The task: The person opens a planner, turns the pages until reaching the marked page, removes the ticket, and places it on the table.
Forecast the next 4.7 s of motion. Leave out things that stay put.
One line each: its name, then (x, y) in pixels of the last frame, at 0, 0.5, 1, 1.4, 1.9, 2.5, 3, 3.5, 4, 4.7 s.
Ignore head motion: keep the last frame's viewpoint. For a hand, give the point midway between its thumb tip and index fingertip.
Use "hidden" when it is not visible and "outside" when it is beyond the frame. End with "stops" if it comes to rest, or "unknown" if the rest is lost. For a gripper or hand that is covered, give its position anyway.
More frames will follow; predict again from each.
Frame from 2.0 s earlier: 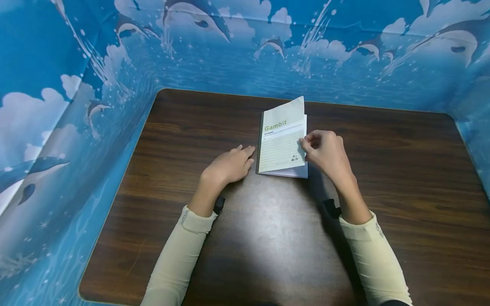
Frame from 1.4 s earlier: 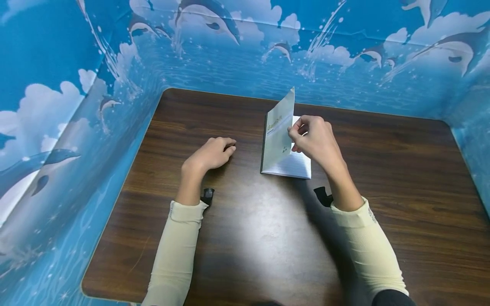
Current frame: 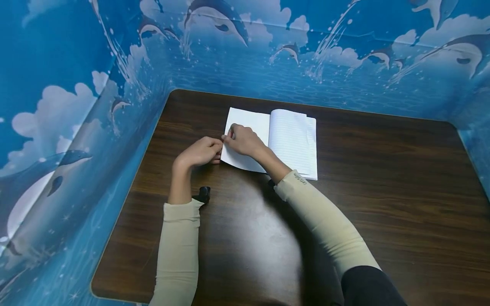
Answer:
lined notebook with pale green cover: (269, 143) (270, 143) (270, 143) (270, 144) (271, 143) (271, 143) (272, 143) (272, 142) (275, 136) (277, 136)
left hand: (214, 149) (219, 155) (217, 159) (219, 163) (220, 160) (220, 160) (219, 160) (220, 159) (224, 153) (225, 152)
right hand: (220, 139) (232, 143) (261, 139) (287, 141) (304, 136) (303, 136) (306, 134) (308, 132) (311, 127) (310, 113)

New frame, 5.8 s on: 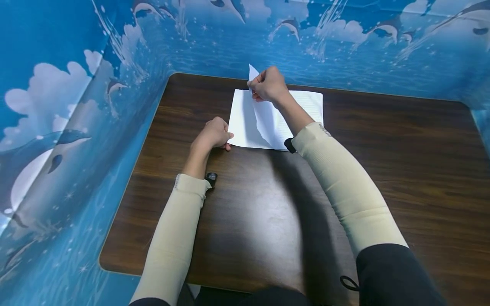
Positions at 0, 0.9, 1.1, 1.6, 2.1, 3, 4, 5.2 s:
right hand: (243, 87) (237, 107) (233, 111) (263, 114) (307, 113) (312, 112) (319, 110) (301, 88)

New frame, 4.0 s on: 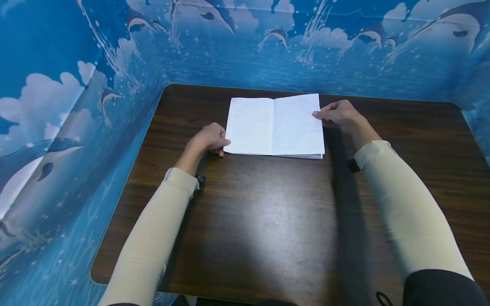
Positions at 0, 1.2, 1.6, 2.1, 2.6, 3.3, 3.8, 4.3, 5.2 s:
right hand: (310, 115) (291, 93) (268, 87) (235, 101) (229, 118) (250, 119) (288, 116) (307, 118) (313, 119)

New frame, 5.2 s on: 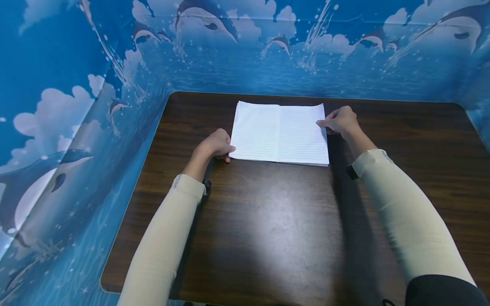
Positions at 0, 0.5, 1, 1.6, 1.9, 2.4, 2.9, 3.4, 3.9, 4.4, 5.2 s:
right hand: (316, 123) (316, 112) (302, 98) (268, 88) (251, 89) (232, 106) (230, 121) (234, 126) (278, 120) (304, 122) (310, 124)

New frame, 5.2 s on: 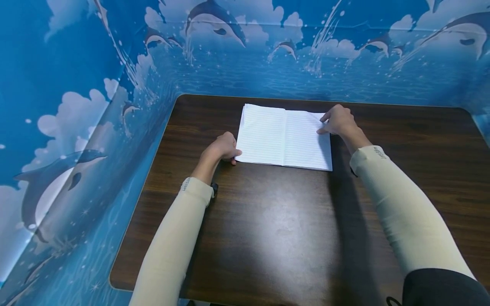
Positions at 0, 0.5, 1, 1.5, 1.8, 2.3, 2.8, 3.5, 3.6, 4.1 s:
right hand: (315, 127) (320, 128) (323, 127) (323, 116) (319, 107) (302, 93) (271, 91) (239, 116) (238, 121) (240, 131)

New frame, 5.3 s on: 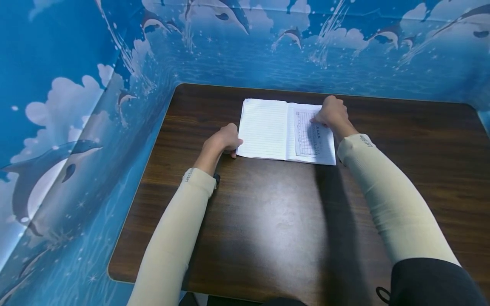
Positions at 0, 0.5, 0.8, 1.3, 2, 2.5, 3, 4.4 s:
white printed paper ticket: (309, 133) (309, 132) (309, 131) (318, 118) (360, 124) (361, 135) stops
right hand: (312, 115) (311, 118) (312, 116) (323, 101) (368, 107) (370, 117) (366, 116) (323, 124)

